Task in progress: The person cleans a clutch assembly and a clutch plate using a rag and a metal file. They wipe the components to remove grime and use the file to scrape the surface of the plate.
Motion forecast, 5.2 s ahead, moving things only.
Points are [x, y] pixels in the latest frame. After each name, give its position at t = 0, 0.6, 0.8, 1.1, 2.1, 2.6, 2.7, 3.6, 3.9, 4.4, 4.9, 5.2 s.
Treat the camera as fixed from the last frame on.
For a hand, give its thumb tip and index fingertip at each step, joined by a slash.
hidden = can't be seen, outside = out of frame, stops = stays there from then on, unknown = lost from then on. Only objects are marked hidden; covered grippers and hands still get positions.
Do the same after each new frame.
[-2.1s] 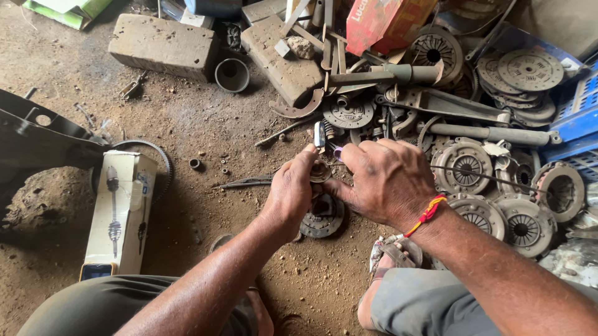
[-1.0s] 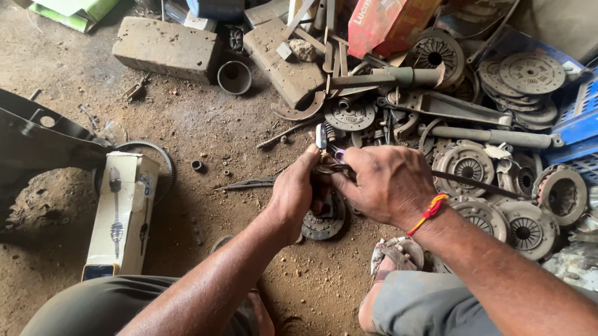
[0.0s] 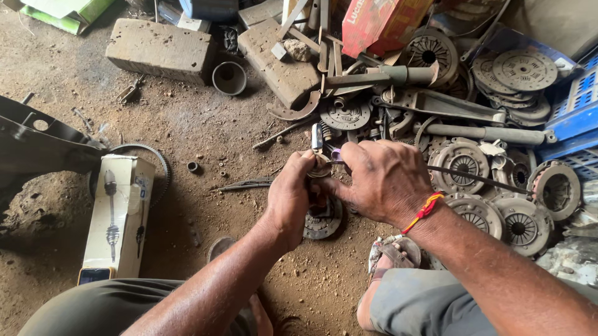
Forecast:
small cylindrical metal clutch part: [319, 170] [317, 169] [317, 168] [318, 167] [326, 158] [331, 174] [323, 174] [330, 168] [331, 162] [330, 168] stops
long flat metal file blade: [434, 168] [431, 169] [429, 169] [430, 171] [446, 162] [486, 192] [496, 198] [468, 177] [460, 171] [449, 168] [441, 166] [433, 188]
left hand: [306, 156]/[317, 168] [304, 154]/[316, 167] [304, 156]/[314, 167] [303, 155]/[312, 167] [311, 164]/[331, 161] [336, 191]/[340, 167] [332, 189]/[332, 167] [334, 184]/[345, 164] [325, 176]/[345, 157] [310, 154]/[347, 165] [316, 153]/[332, 174] [317, 161]/[335, 169]
right hand: [319, 182]/[351, 163] [315, 181]/[353, 164] [315, 180]/[346, 171] [310, 183]/[352, 174] [321, 174]/[368, 161] [341, 199]/[383, 171] [345, 203]/[393, 173] [343, 195]/[378, 159] [340, 179]/[375, 148] [332, 179]/[365, 155] [337, 174]/[361, 173] [333, 184]/[344, 182]

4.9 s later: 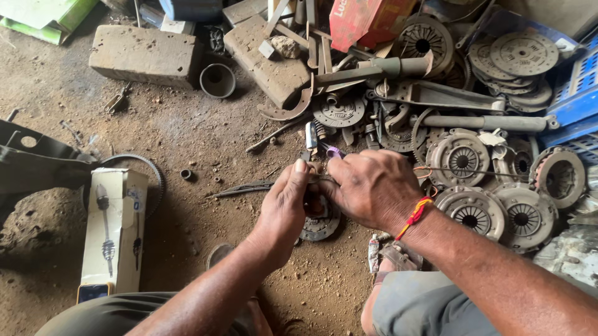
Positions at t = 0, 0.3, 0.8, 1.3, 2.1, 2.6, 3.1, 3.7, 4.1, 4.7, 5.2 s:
small cylindrical metal clutch part: [313, 179] [312, 176] [307, 176] [308, 177] [300, 177] [310, 176] [304, 179] [304, 179] [301, 187] [303, 178] [302, 176]
long flat metal file blade: [425, 168] [419, 191] [426, 174] [421, 178] [431, 191] [422, 178] [424, 175] [426, 173] [420, 169] [420, 166] [421, 171]
left hand: [299, 161]/[318, 179] [300, 168]/[320, 175] [287, 163]/[314, 169] [297, 164]/[308, 162] [289, 160]/[305, 163] [307, 164]/[302, 165] [291, 154]/[298, 172] [283, 155]/[305, 173] [292, 163]/[306, 178] [291, 147]/[305, 164] [287, 152]/[301, 163]
right hand: [321, 180]/[346, 178] [318, 191]/[330, 188] [318, 187]/[348, 171] [316, 180]/[338, 175] [309, 194]/[345, 175] [317, 182]/[340, 168] [305, 207]/[346, 170] [306, 206]/[349, 171] [305, 213]/[337, 169] [309, 199]/[338, 174] [305, 192]/[342, 170]

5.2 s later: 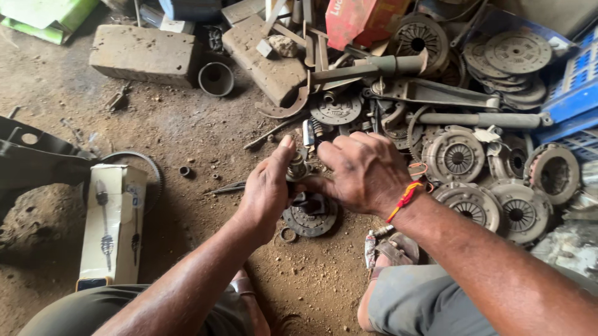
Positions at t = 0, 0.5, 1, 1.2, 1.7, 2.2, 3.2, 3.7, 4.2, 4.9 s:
left hand: [282, 144]/[297, 157] [283, 143]/[302, 161] [283, 143]/[305, 167] [274, 142]/[296, 166] [289, 146]/[307, 172] [288, 143]/[308, 163] [275, 149]/[304, 169] [288, 145]/[305, 165] [290, 143]/[301, 155] [302, 143]/[304, 153]
right hand: [298, 183]/[336, 162] [298, 187]/[338, 165] [302, 180]/[333, 169] [301, 178]/[335, 166] [306, 185]/[336, 157] [305, 180]/[341, 156] [300, 186]/[340, 160] [307, 174]/[342, 164] [301, 189]/[338, 153] [302, 182]/[343, 154]

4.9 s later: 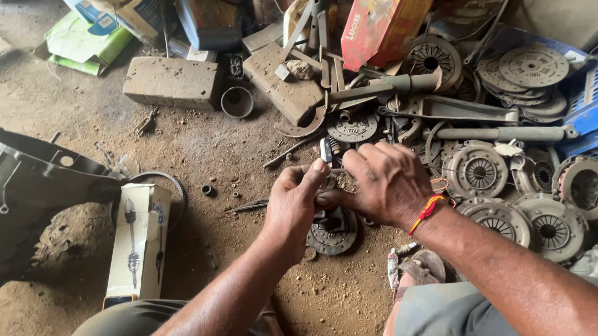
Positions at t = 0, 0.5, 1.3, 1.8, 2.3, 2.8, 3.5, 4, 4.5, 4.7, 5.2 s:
small cylindrical metal clutch part: [323, 182] [291, 175] [290, 154] [299, 143] [313, 170] [335, 176] [316, 185] [326, 170] stops
long flat metal file blade: [435, 177] [451, 191] [393, 200] [410, 226] stops
dark rag: [331, 218] [331, 218] [331, 218] [320, 189] [341, 167] [364, 170] [358, 153] [372, 176] [390, 181] [383, 176] [396, 166]
left hand: [320, 162]/[321, 171] [279, 147]/[282, 154] [284, 129]/[279, 133] [303, 139]/[301, 128] [309, 173]/[318, 149] [321, 175]/[326, 150] [313, 175]/[324, 173] [321, 168]/[324, 160] [329, 173]/[331, 166] [334, 176]/[333, 166] [328, 175]/[328, 169]
right hand: [321, 199]/[359, 171] [350, 181]/[373, 178] [363, 241]/[358, 229] [321, 223]/[326, 212] [370, 148]/[369, 136] [366, 154]/[368, 140] [337, 191]/[329, 178] [340, 169]/[335, 153] [342, 166]/[341, 157] [346, 164]/[340, 162] [339, 166]/[339, 162]

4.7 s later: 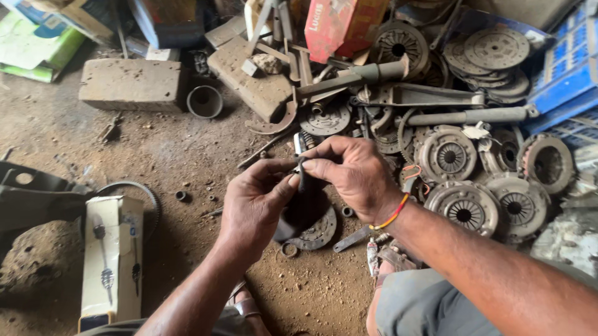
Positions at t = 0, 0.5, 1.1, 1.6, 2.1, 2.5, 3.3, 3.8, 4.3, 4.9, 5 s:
small cylindrical metal clutch part: [295, 172] [293, 174] [295, 169] [289, 171] [305, 177] [295, 171] [296, 177] [284, 171] [289, 180] [284, 187] [287, 188]
dark rag: [303, 203] [304, 198] [307, 191] [301, 183] [316, 194] [328, 197] [314, 205] [306, 215] [308, 226] [292, 194] [292, 202]
left hand: [299, 180]/[299, 169] [294, 178]/[294, 172] [301, 178]/[296, 162] [288, 167]/[293, 167] [310, 187]/[299, 174] [289, 171]/[298, 164] [278, 175]/[301, 184] [273, 174]/[291, 172] [280, 182]/[289, 178] [274, 178]/[289, 176] [279, 181]/[293, 177]
right hand: [311, 166]/[304, 164] [304, 169]/[304, 164] [311, 155]/[303, 150] [303, 164]/[299, 153] [317, 159]/[311, 163] [329, 148]/[322, 154] [297, 173]/[298, 168] [287, 186]/[292, 152] [295, 195]/[299, 182] [285, 190]/[283, 158] [283, 190]/[281, 166]

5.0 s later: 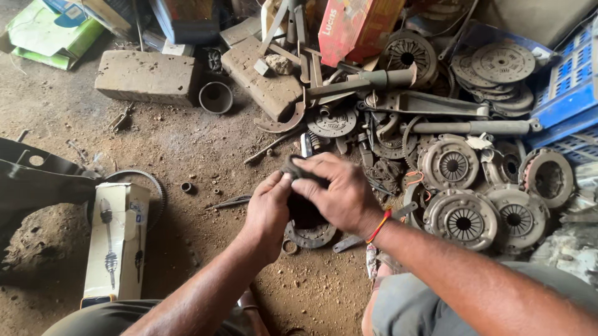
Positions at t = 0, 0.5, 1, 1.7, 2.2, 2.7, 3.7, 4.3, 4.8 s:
small cylindrical metal clutch part: [298, 183] [311, 188] [298, 187] [299, 167] [299, 173] stops
dark rag: [304, 196] [331, 191] [315, 237] [315, 216] [314, 219] [289, 189] [314, 206] [325, 209] [309, 215]
left hand: [291, 176]/[304, 173] [319, 191]/[313, 185] [307, 197]/[297, 169] [309, 177]/[299, 166] [288, 167]/[298, 171] [272, 165]/[290, 177] [280, 160]/[292, 157] [303, 171]/[299, 155] [310, 186]/[290, 126]
right hand: [296, 184]/[295, 161] [329, 164]/[324, 163] [306, 179]/[298, 189] [310, 172]/[300, 186] [302, 180]/[289, 185] [293, 198]/[286, 170] [311, 162]/[306, 181] [315, 162]/[310, 174] [317, 157]/[288, 166]

